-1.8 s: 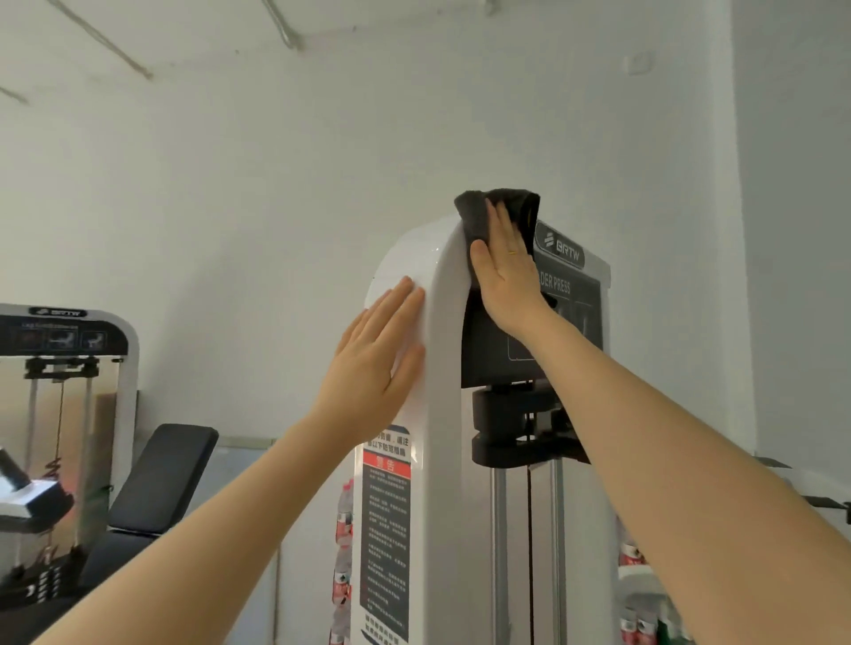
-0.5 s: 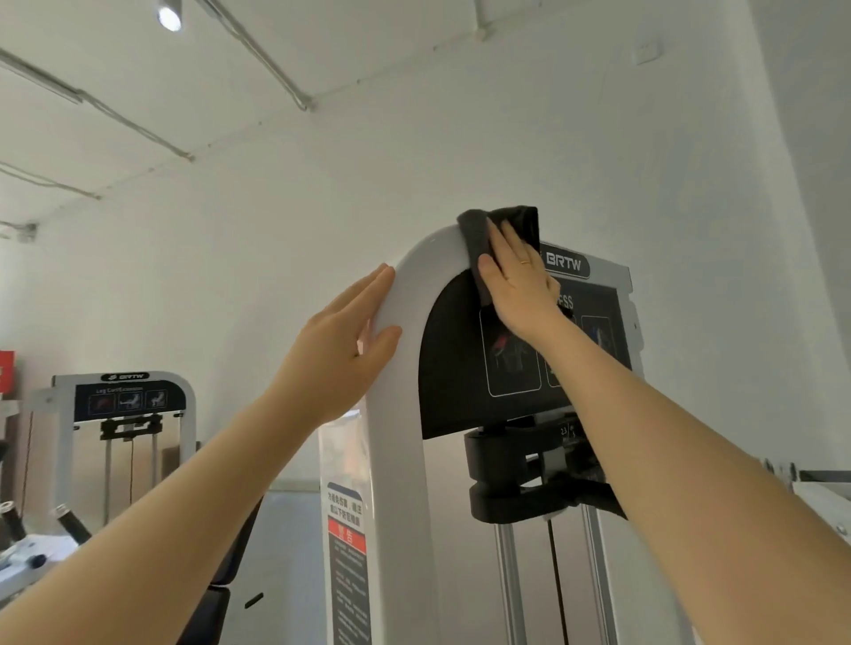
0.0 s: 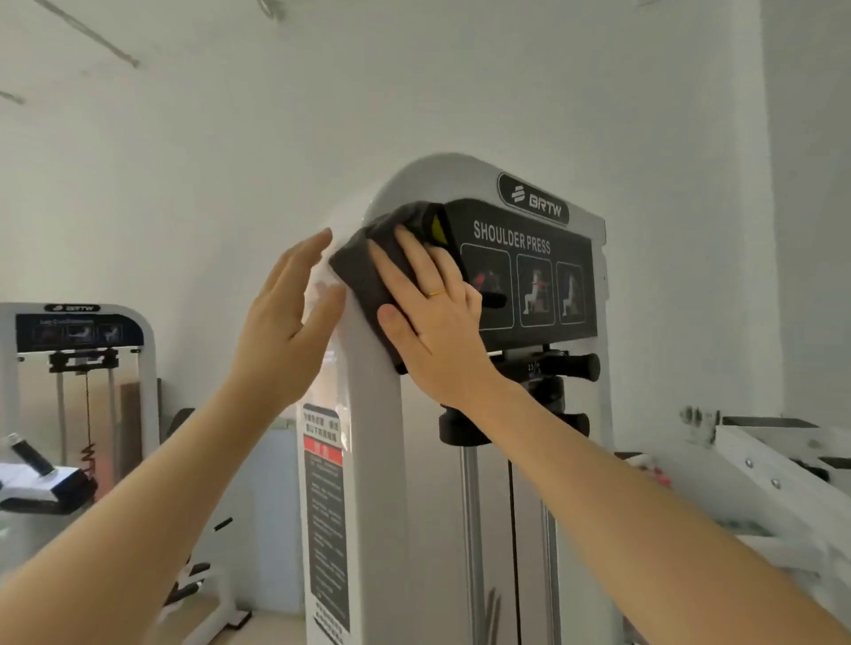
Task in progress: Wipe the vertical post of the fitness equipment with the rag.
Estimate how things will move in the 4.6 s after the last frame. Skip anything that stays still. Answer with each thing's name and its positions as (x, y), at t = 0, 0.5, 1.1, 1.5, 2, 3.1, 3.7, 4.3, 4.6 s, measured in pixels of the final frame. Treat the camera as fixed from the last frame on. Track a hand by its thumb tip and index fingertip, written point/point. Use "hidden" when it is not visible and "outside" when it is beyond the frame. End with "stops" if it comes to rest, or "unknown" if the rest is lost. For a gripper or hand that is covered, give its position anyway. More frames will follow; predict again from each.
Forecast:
dark gray rag: (396, 273) (387, 297) (508, 187) (541, 195) (569, 214) (606, 368) (583, 369) (584, 430) (588, 425)
left hand: (338, 279)/(330, 224) (323, 342)/(321, 279) (431, 208)/(444, 158) (484, 212)/(476, 161) (524, 229)/(531, 182) (590, 314)/(597, 281) (615, 358)/(611, 333) (612, 377)/(602, 338) (596, 430)/(585, 420)
right hand: (379, 296)/(369, 238) (371, 330)/(363, 267) (486, 200)/(497, 162) (520, 200)/(530, 169) (550, 212)/(558, 186) (594, 372)/(604, 353) (581, 395)/(562, 378) (594, 464)/(573, 449) (593, 457)/(572, 438)

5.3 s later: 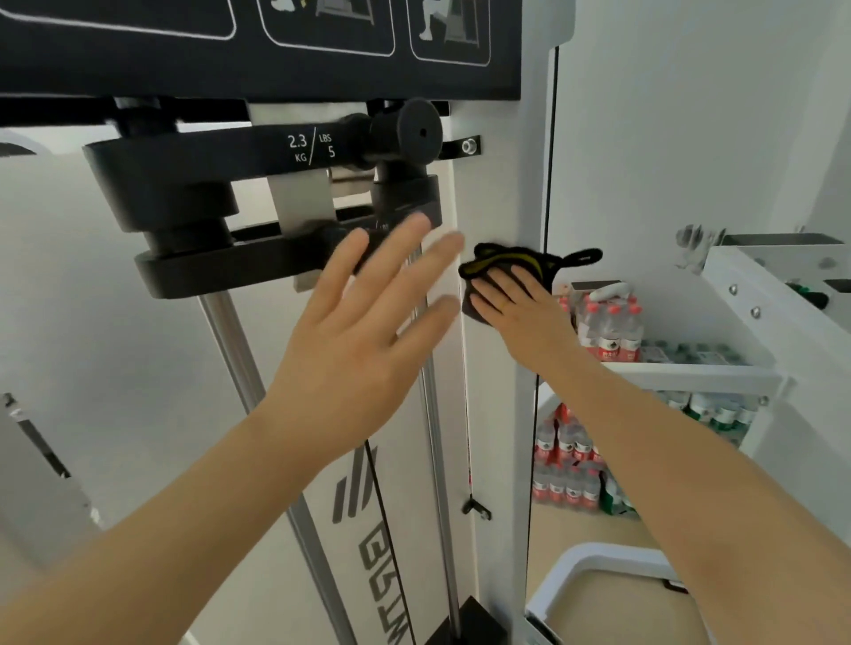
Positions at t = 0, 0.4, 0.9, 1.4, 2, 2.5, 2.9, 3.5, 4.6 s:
dark gray rag: (507, 277) (506, 337) (497, 394) (501, 362) (510, 348) (518, 419) (505, 414) (493, 471) (514, 431)
left hand: (410, 304)/(436, 289) (403, 429)/(432, 401) (426, 415)/(417, 428) (424, 420)/(419, 434) (424, 430)/(417, 449) (415, 430)/(414, 447) (426, 453)/(421, 463) (433, 476)/(427, 486) (443, 488)/(445, 486)
right hand: (508, 325)/(488, 304) (502, 362)/(476, 341) (488, 424)/(468, 400) (493, 396)/(476, 377) (481, 383)/(485, 352) (527, 466)/(503, 441) (512, 443)/(495, 431) (495, 488)/(474, 456) (496, 443)/(533, 414)

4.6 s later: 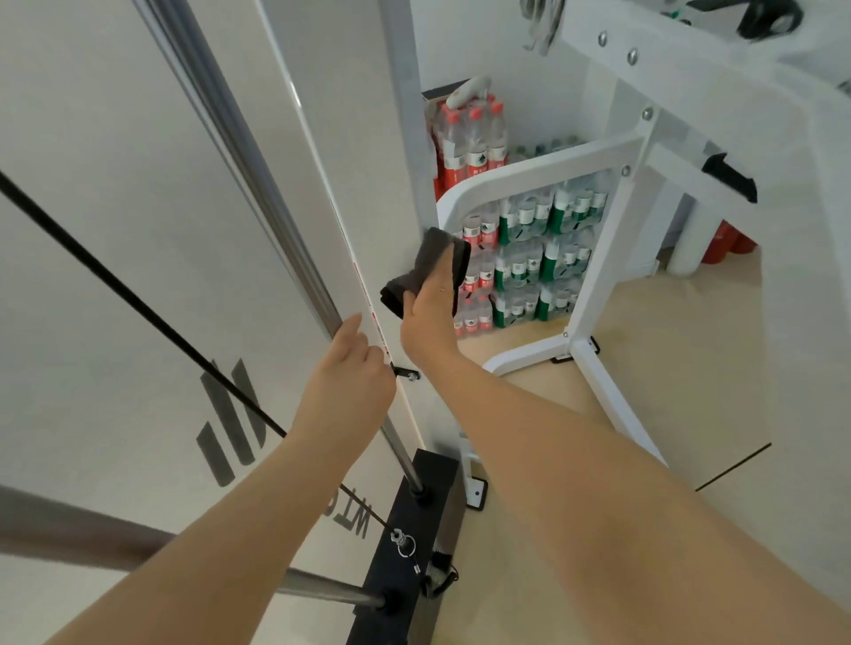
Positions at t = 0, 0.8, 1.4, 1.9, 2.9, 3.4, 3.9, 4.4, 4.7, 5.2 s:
dark gray rag: (427, 271) (441, 371) (437, 481) outside (492, 527) (465, 456) (442, 403) (430, 393) (447, 422) (449, 404)
left hand: (365, 373)/(365, 369) (374, 397)/(378, 380) (300, 639)/(325, 583) outside (439, 580)/(442, 551) (434, 527)/(441, 494) (417, 480)/(413, 463) stops
right hand: (410, 294)/(443, 242) (453, 358)/(448, 342) (452, 480)/(446, 439) outside (498, 524)/(487, 509) (475, 457)/(461, 440) (432, 419)/(413, 402) (419, 410)/(402, 385) (439, 438)/(421, 420) (435, 412)/(446, 389)

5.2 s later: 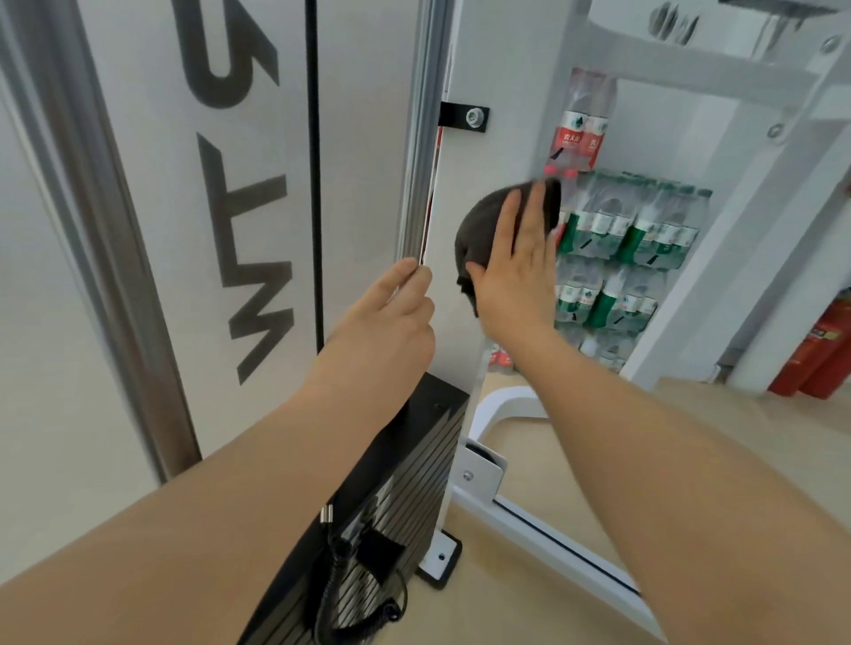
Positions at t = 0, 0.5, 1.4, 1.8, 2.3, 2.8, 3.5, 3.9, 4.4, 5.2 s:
dark gray rag: (503, 239) (485, 278) (476, 331) (475, 413) (472, 398) (453, 529) outside outside hidden hidden
left hand: (407, 330)/(409, 314) (406, 334)/(407, 323) (418, 324)/(420, 329) (411, 332)/(407, 336) (412, 333)/(419, 316) (453, 423)/(468, 381) outside unknown
right hand: (470, 259)/(515, 189) (467, 291)/(516, 231) (491, 355)/(483, 306) (469, 432)/(482, 375) (473, 421)/(484, 361) (447, 480)/(429, 465) outside outside unknown

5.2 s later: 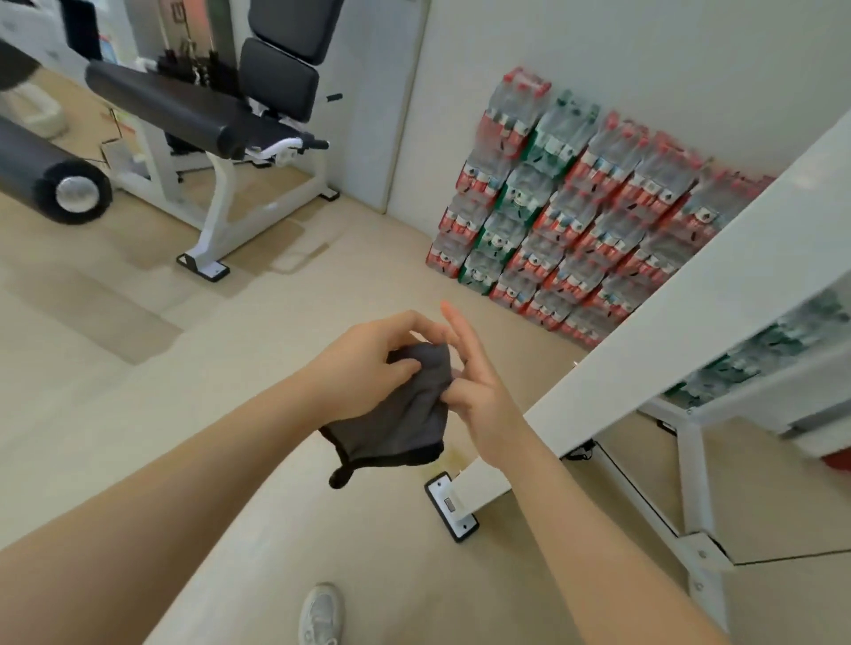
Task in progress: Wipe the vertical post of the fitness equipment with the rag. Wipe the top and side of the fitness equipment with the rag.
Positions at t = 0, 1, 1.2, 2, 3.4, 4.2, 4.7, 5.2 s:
dark gray rag: (395, 412) (667, 169) (777, 116) outside hidden outside outside outside
left hand: (417, 358)/(448, 339) (640, 139)/(648, 140) (754, 87)/(763, 92) outside outside outside outside outside
right hand: (439, 390)/(431, 307) (767, 162)/(776, 141) outside outside unknown

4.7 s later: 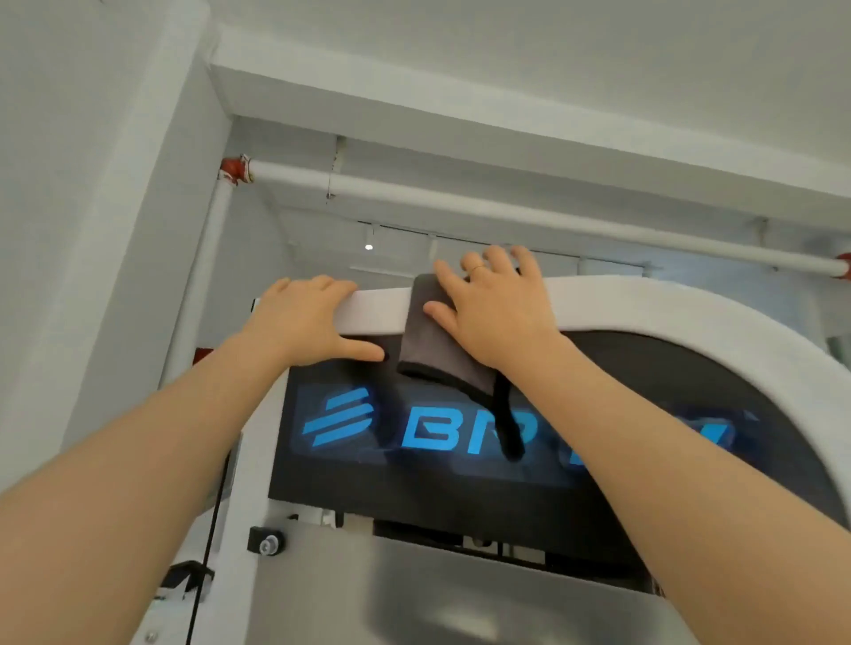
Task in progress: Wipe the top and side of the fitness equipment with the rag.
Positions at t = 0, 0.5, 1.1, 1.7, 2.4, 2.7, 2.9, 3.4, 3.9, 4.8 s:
dark gray rag: (455, 332) (349, 336) (328, 341) (445, 327) (450, 336) (332, 339) (281, 348) (240, 525) (228, 535) (245, 365)
left hand: (382, 349)/(357, 279) (314, 341)/(323, 277) (287, 357)/(275, 280) (306, 346)/(301, 282) (346, 348)/(344, 285) (274, 356)/(270, 301) (235, 374)/(238, 322) (153, 531)/(184, 467) (207, 484)/(242, 467) (160, 517)/(182, 483)
right hand: (430, 298)/(442, 258) (300, 314)/(333, 290) (286, 316)/(315, 285) (400, 292)/(451, 292) (407, 293)/(446, 287) (291, 316)/(305, 280) (242, 328)/(243, 301) (201, 547)/(197, 526) (198, 519)/(199, 509) (227, 388)/(222, 365)

